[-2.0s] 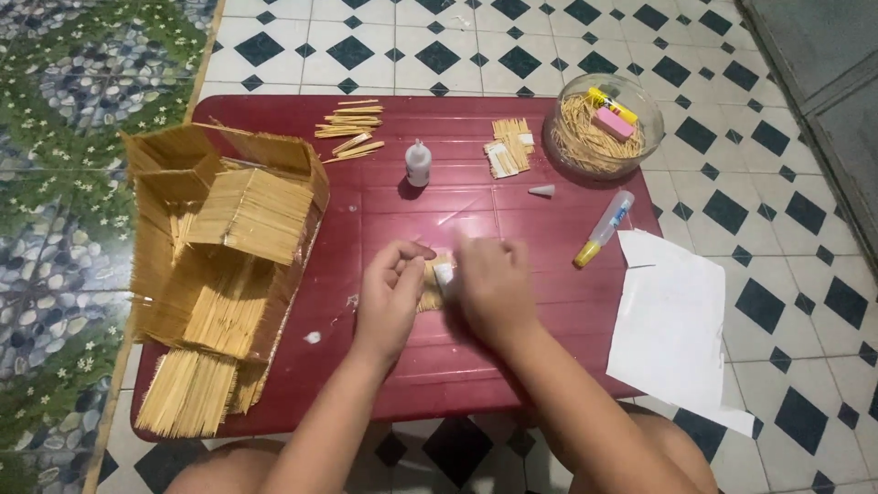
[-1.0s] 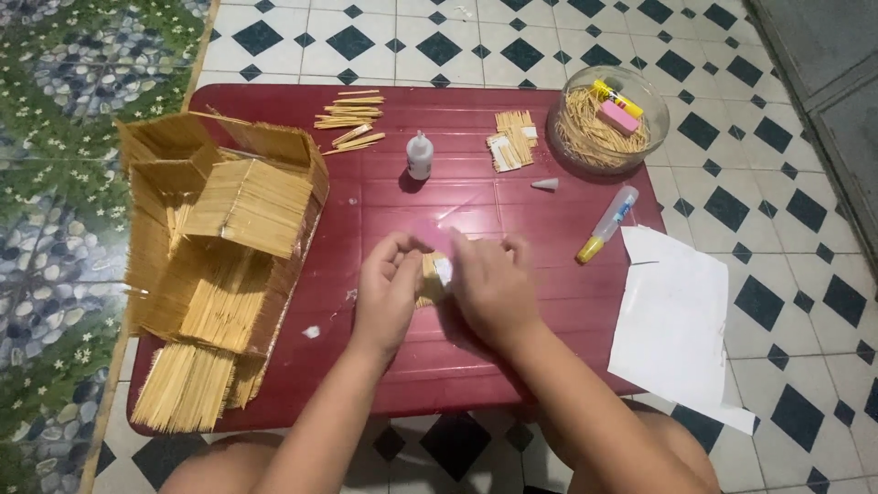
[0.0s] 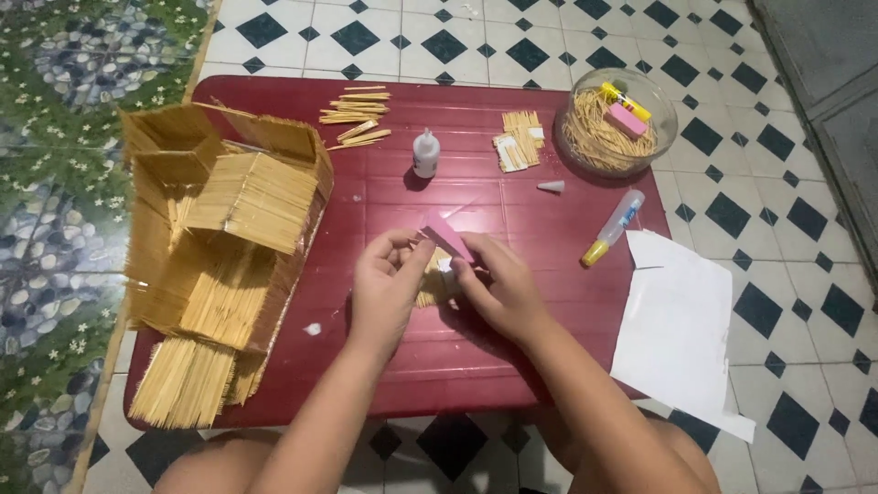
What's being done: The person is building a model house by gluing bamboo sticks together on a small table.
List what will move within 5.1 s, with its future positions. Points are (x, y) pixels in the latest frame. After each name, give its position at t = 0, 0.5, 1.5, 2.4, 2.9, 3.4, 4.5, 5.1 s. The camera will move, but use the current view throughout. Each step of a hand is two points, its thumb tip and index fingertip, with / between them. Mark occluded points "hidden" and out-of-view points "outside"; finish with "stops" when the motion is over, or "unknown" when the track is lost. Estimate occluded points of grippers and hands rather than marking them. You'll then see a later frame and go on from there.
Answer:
pink wedge-shaped folded card: (446, 236) (438, 239) (487, 206) (425, 228) (467, 217) stops
left hand: (434, 245)/(428, 237) (432, 249)/(437, 238) (428, 248)/(443, 246) (423, 256)/(433, 242) (419, 248)/(426, 234) (425, 264)/(419, 237) (430, 262)/(413, 229) (436, 261)/(414, 221)
right hand: (449, 263)/(448, 236) (458, 258)/(452, 227) (492, 234)/(491, 200) (446, 260)/(452, 220) (472, 240)/(482, 214) (443, 281)/(437, 234) (436, 280)/(444, 214) (438, 279)/(448, 212)

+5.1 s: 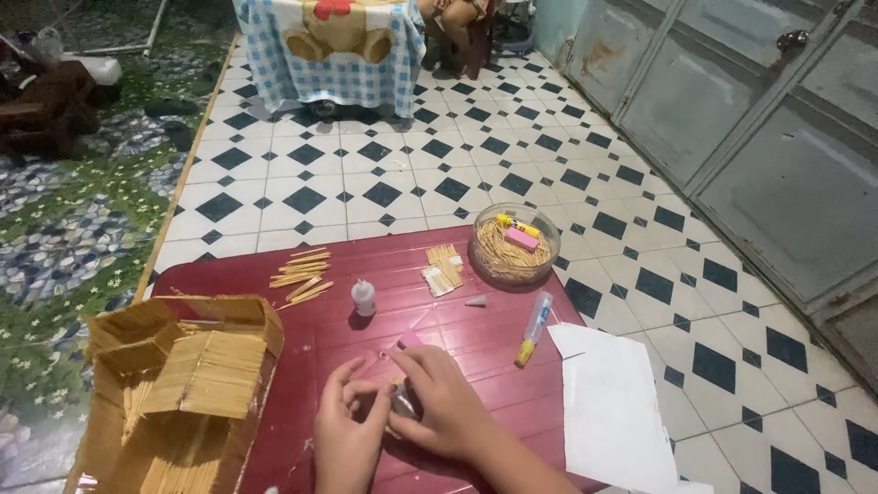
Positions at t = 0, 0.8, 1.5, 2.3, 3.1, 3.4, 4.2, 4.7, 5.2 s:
left hand: (390, 394)/(366, 361) (380, 424)/(364, 397) (383, 422)/(374, 390) stops
right hand: (391, 413)/(388, 351) (415, 439)/(403, 377) (409, 433)/(397, 373) (409, 433)/(394, 375) (410, 422)/(409, 390) (400, 421)/(400, 391) (408, 401)/(405, 400) (407, 412)/(389, 396) (399, 414)/(393, 406)

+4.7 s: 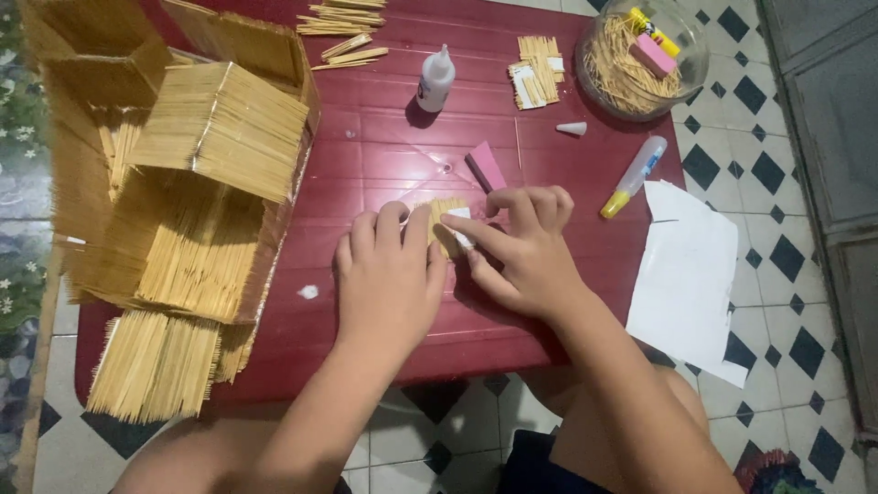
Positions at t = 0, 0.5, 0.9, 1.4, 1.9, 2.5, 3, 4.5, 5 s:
left hand: (434, 248)/(424, 209) (436, 248)/(424, 213) (437, 249)/(424, 215) (435, 248)/(426, 212) (422, 245)/(410, 202) (401, 243)/(391, 197) (392, 244)/(393, 205) (403, 247)/(397, 216) (405, 249)/(392, 199)
right hand: (469, 249)/(449, 224) (462, 249)/(455, 237) (468, 252)/(463, 258) (522, 204)/(508, 200) (648, 109)/(661, 110) (681, 117)/(685, 143) (670, 131)/(654, 138) (566, 171)/(552, 137) (529, 177)/(528, 180)

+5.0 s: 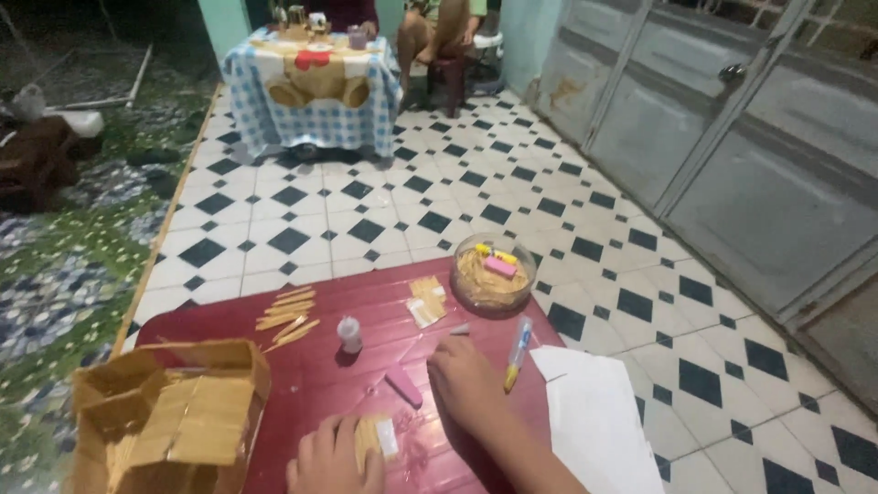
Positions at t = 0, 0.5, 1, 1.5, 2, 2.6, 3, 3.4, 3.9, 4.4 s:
pink wedge-shaped folded card: (403, 387) (403, 387) (403, 387) (403, 387) (399, 382) (382, 379) (376, 390) (381, 383) (372, 395) (362, 407)
left hand: (372, 459)/(351, 418) (368, 461)/(356, 416) (381, 447)/(359, 415) (398, 444)/(389, 422) (366, 436)/(365, 422) (358, 430)/(362, 418) (356, 437)/(365, 424) (356, 438)/(365, 425) (352, 437)/(361, 425) (348, 436)/(357, 418)
right hand: (431, 370)/(433, 371) (453, 363)/(456, 362) (441, 369)/(438, 356) (398, 435)/(399, 428) (399, 388)/(408, 359) (393, 400)/(388, 381) (393, 408)/(394, 406) (394, 405)/(389, 382) (384, 418)/(385, 408) (376, 424)/(371, 391)

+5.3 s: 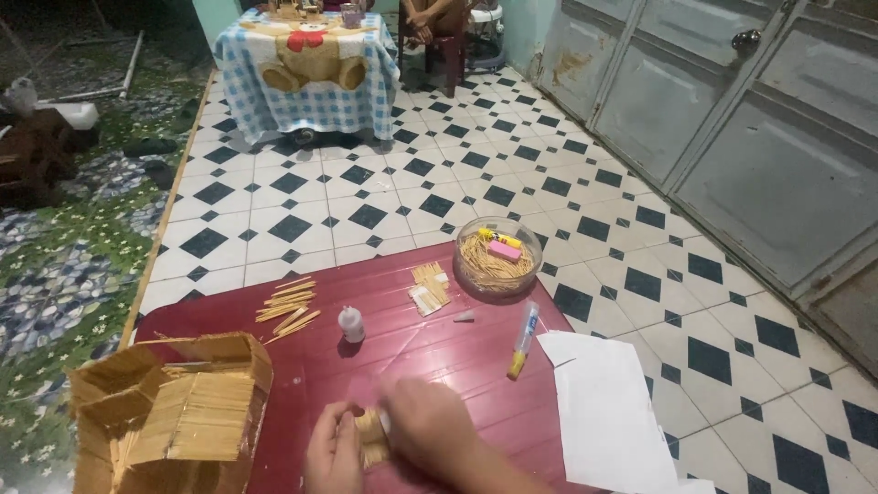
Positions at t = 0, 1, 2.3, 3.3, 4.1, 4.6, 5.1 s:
pink wedge-shaped folded card: (377, 392) (403, 372) (377, 375) (355, 392) (375, 386) (393, 366) (389, 375)
right hand: (386, 405)/(383, 384) (401, 396)/(398, 366) (393, 394)/(392, 381) (378, 416)/(369, 383) (390, 414)/(381, 387) (405, 391)/(401, 359) (405, 379)/(410, 372)

